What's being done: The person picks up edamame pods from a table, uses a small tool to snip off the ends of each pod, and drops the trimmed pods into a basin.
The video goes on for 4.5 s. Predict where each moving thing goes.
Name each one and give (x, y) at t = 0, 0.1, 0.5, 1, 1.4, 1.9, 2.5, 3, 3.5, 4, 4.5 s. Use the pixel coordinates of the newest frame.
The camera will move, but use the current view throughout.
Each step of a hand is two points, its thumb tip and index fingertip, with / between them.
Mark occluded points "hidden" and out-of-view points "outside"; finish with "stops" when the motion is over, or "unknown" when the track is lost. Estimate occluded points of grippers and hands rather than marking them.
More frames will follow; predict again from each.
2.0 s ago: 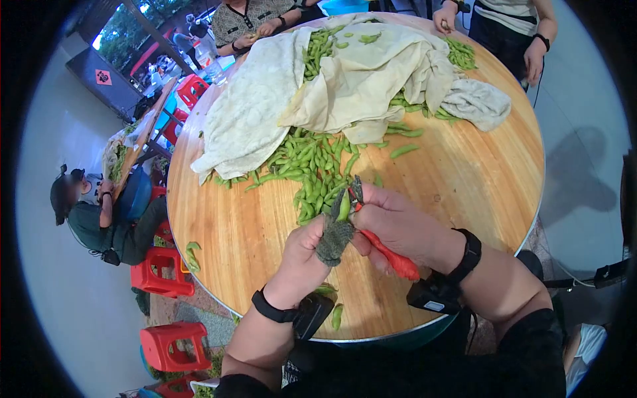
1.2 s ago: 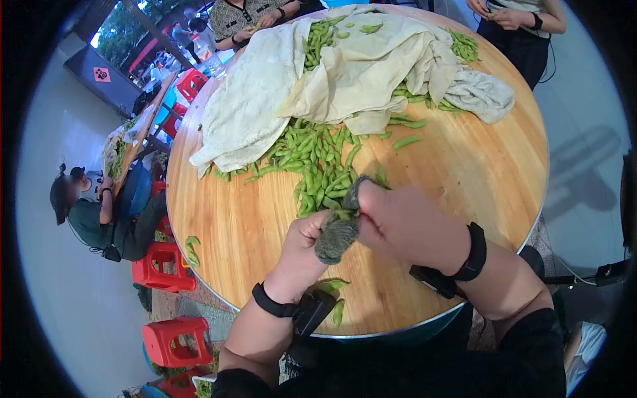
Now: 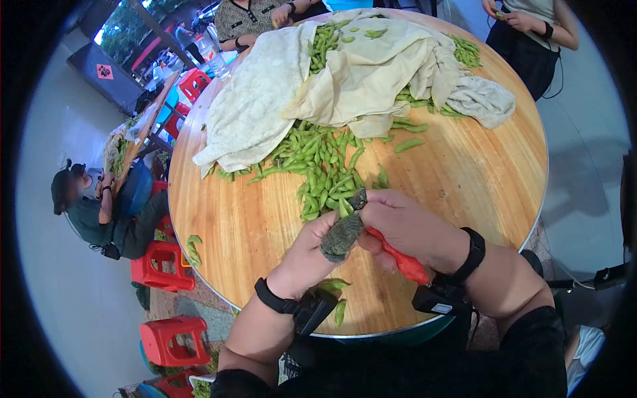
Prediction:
red-handled snips: (376, 235) (375, 235) (381, 233) (357, 230) (368, 215) (372, 211) hidden hidden (354, 217) (378, 201) (375, 195)
green edamame pod: hidden hidden hidden hidden hidden hidden hidden hidden hidden (346, 201) (318, 196)
left hand: (355, 237)/(362, 229) (356, 238)/(365, 229) (344, 221)/(353, 224) (335, 388)/(349, 375) (372, 335)/(382, 320) (360, 371)/(374, 353) (221, 284)/(213, 259) (325, 191)/(339, 204) (340, 214)/(353, 220) (342, 219)/(351, 222) (312, 209)/(322, 214)
right hand: (361, 217)/(363, 233) (360, 217)/(364, 234) (362, 213)/(368, 219) (353, 237)/(362, 232) (364, 226)/(374, 220) (368, 219)/(378, 214) (347, 209)/(349, 200) (378, 196)/(383, 182) (372, 226)/(367, 219) (364, 210)/(367, 196) (355, 206)/(363, 205)

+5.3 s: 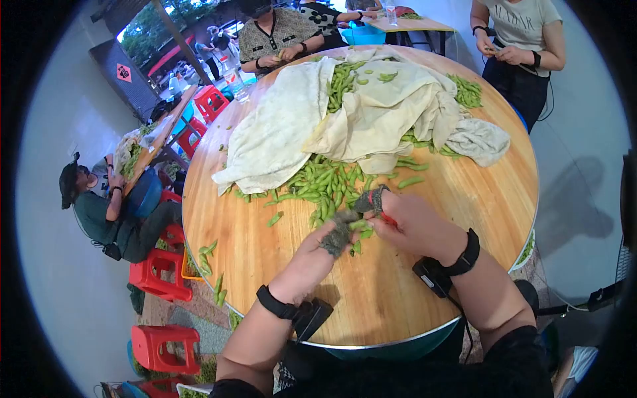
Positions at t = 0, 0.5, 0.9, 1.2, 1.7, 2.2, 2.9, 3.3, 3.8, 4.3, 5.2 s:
red-handled snips: (388, 220) (372, 225) (368, 231) (368, 232) (372, 232) (371, 234) (376, 229) (364, 247) (371, 240) stops
green edamame pod: (356, 225) (354, 228) (352, 229) (353, 230) (355, 231) (356, 232) (357, 234) (356, 242) (354, 253) stops
left hand: (344, 228)/(356, 220) (354, 246)/(357, 235) (352, 248)/(352, 239) (355, 250)/(353, 239) (354, 257)/(355, 248) (353, 253)/(358, 253) (357, 260)/(359, 257) (354, 257)/(357, 260) (345, 246)/(350, 257) (353, 258)/(358, 260) (352, 258)/(353, 249)
right hand: (375, 221)/(384, 211) (370, 230)/(374, 233) (364, 241)/(372, 235) (363, 243)/(370, 234) (368, 236)/(371, 229) (368, 242)/(374, 239) (369, 236)/(372, 242) (363, 252)/(372, 240) (362, 250)/(373, 254) (366, 256)/(370, 257) (364, 256)/(376, 250)

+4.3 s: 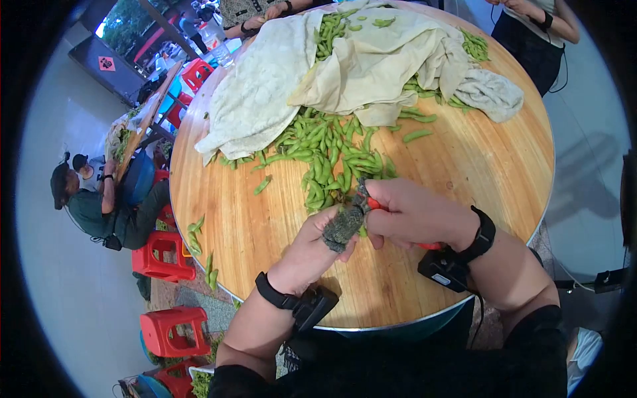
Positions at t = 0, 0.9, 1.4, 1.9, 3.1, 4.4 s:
red-handled snips: (375, 205) (373, 209) (372, 207) (370, 211) (378, 196) (391, 211)
green edamame pod: (360, 228) (358, 226) (357, 225) hidden (348, 208) (372, 238)
left hand: (354, 226)/(360, 228) (352, 227)/(353, 215) (350, 218)/(355, 211) (354, 226)/(358, 227) (359, 230)/(363, 225) (361, 244)/(368, 240)
right hand: (369, 225)/(375, 226) (367, 224)/(381, 216) (366, 225)/(380, 216) (367, 223)/(376, 214) (367, 212)/(379, 217) (373, 231)/(388, 214)

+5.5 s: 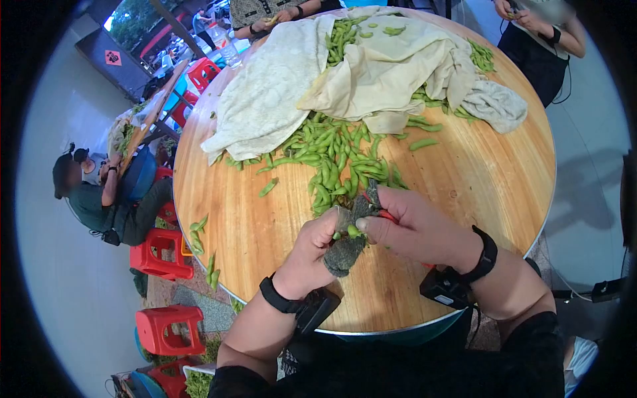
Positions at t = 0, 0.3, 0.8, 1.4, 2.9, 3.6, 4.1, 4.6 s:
green edamame pod: (352, 231) (351, 226) (359, 230) (356, 215) (352, 216) (363, 218) (371, 207) (365, 228)
left hand: (364, 243)/(365, 230) (364, 241)/(353, 234) (365, 244)/(346, 240) (354, 216)/(363, 209) (360, 225)/(364, 216) (344, 222)/(365, 233) (344, 218)/(344, 213) (352, 224)/(363, 224)
right hand: (362, 228)/(380, 227) (361, 228)/(379, 223) (369, 229)/(382, 219) (368, 216)/(384, 206) (378, 217)/(384, 199) (377, 219)/(373, 206) (383, 201)/(391, 190) (371, 224)/(383, 212)

